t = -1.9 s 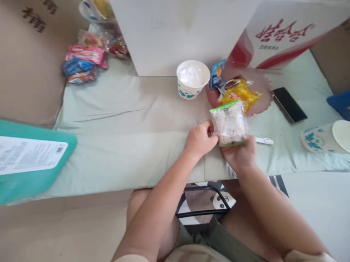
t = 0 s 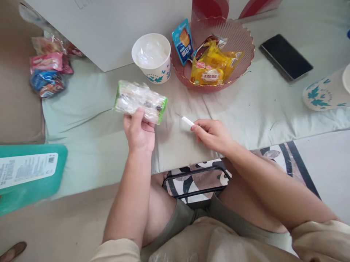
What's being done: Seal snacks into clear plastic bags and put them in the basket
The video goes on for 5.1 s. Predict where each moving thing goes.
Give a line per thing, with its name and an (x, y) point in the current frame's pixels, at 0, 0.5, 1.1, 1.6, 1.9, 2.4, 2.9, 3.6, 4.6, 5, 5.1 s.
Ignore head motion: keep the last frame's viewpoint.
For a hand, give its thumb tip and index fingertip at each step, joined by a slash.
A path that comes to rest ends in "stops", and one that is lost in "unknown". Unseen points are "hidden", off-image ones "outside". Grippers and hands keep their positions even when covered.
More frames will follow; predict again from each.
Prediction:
green-ended wafer snack packets: (141, 102) (178, 119) (184, 130) (184, 121) (184, 121) (185, 128) (185, 128) (181, 124) (177, 81) (175, 57) (175, 57)
clear plastic wrap sheet: (141, 100) (178, 117) (178, 127) (184, 119) (184, 121) (188, 145) (187, 143) (182, 142) (183, 134) stops
white utility knife: (191, 124) (213, 110) (223, 104) stops
left hand: (147, 107)/(143, 106) (173, 125)/(159, 112) (158, 122)/(155, 118) unknown
right hand: (191, 126)/(196, 136) (217, 115)/(213, 101) (202, 125)/(191, 117) (232, 112)/(225, 107) (216, 120)/(214, 120) (230, 150)/(221, 153) (215, 130)/(212, 100) (189, 133)/(182, 116) unknown

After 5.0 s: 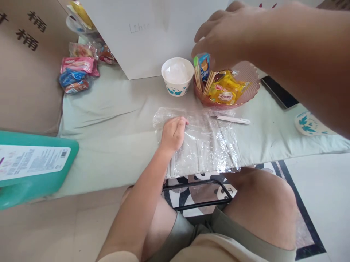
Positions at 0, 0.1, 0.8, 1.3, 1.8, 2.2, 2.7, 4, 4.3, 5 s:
clear plastic wrap sheet: (200, 140) (199, 140) (196, 136) (193, 139) (198, 131) (194, 152) (199, 159) (200, 157) (200, 154) (200, 154)
left hand: (183, 115)/(190, 127) (183, 115)/(190, 127) (196, 163)/(196, 151) (182, 162)/(186, 167) (162, 151)/(164, 154) (149, 144)/(151, 146) (181, 136)/(181, 129) (172, 120)/(171, 119) stops
right hand: (192, 53)/(196, 55) (206, 64)/(196, 58) (206, 149)/(197, 144) (209, 178)/(199, 158) (235, 143)/(235, 146) (228, 165)/(211, 156) (221, 164)/(207, 155) (266, 95)/(290, 93) (266, 92)/(291, 92) unknown

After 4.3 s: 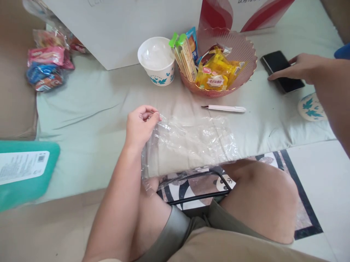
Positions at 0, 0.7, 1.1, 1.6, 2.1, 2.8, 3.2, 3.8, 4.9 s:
clear plastic wrap sheet: (189, 151) (189, 150) (176, 137) (187, 134) (202, 137) (194, 120) (192, 122) (195, 137) (197, 145)
left hand: (158, 114)/(157, 114) (156, 112)/(155, 111) (155, 124)/(147, 108) (166, 157)/(175, 151) (158, 152)/(161, 155) (158, 128)/(154, 128) (146, 120)/(145, 125) (151, 135)/(144, 121) (188, 160)/(191, 160)

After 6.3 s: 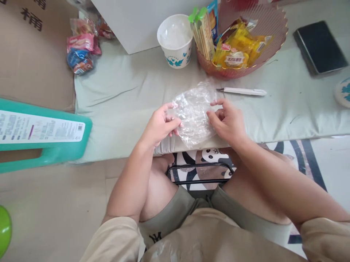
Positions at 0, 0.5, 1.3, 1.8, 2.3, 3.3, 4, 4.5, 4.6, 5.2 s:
clear plastic wrap sheet: (194, 114) (194, 117) (199, 115) (199, 116) (197, 114) (206, 118) (206, 123) (176, 100) (166, 77) hidden
left hand: (181, 122)/(180, 109) (191, 129)/(192, 120) (185, 131)/(188, 119) (180, 117)/(180, 109) (181, 121)/(191, 117) (206, 124)/(200, 121) (198, 108)/(196, 118) (176, 100)/(168, 100) (164, 79)/(159, 77) unknown
right hand: (207, 112)/(208, 109) (211, 118)/(206, 115) (216, 124)/(212, 119) (215, 116)/(219, 123) (206, 127)/(198, 123) (203, 122)/(203, 125) (215, 115)/(211, 124) (215, 114)/(215, 100) (211, 112)/(210, 101) (208, 109)/(203, 100)

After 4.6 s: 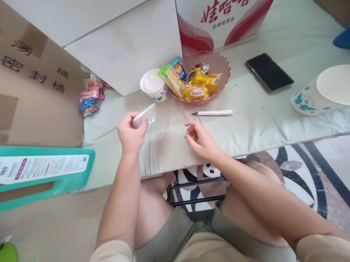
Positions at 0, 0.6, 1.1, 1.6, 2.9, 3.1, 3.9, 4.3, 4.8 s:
white utility knife: (213, 113) (213, 113) (213, 113) (209, 112) (83, 107) (87, 103) (184, 131) (203, 124) (207, 120)
bunch of blue and brown snack packets: (89, 107) (89, 107) (89, 107) (89, 107) (89, 107) (91, 111) (166, 130) (180, 127) (176, 128)
clear plastic wrap sheet: (89, 107) (89, 107) (89, 107) (89, 107) (89, 107) (92, 110) (168, 131) (181, 128) (178, 129)
right hand: (185, 136)/(184, 127) (183, 135)/(178, 128) (189, 131)/(184, 125) (205, 118)/(200, 112) (85, 116)/(78, 109) (87, 114)/(84, 108) (172, 138)/(172, 130) (188, 131)/(192, 121) (203, 124)/(201, 123)

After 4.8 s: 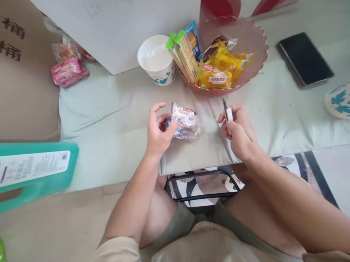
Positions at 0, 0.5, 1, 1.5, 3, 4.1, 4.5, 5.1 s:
white utility knife: (229, 116) (199, 125) (201, 126) (229, 115) (246, 120) stops
bunch of blue and brown snack packets: (182, 122) (183, 123) (179, 122) (177, 120) (183, 131) (183, 135) stops
clear plastic wrap sheet: (184, 123) (187, 123) (181, 122) (178, 119) (178, 129) (183, 140) (183, 141) (188, 153)
left hand: (178, 120)/(165, 108) (181, 131)/(180, 110) (174, 128)/(171, 111) (181, 133)/(171, 113) (143, 119)/(138, 117) (167, 153)/(169, 145) (169, 168)/(164, 176) (171, 153)/(164, 136)
right hand: (223, 121)/(220, 119) (201, 126)/(197, 123) (208, 127)/(200, 123) (230, 117)/(227, 113) (226, 124)/(223, 123) (215, 148)/(206, 149) (217, 145)/(217, 149) (203, 129)/(200, 128)

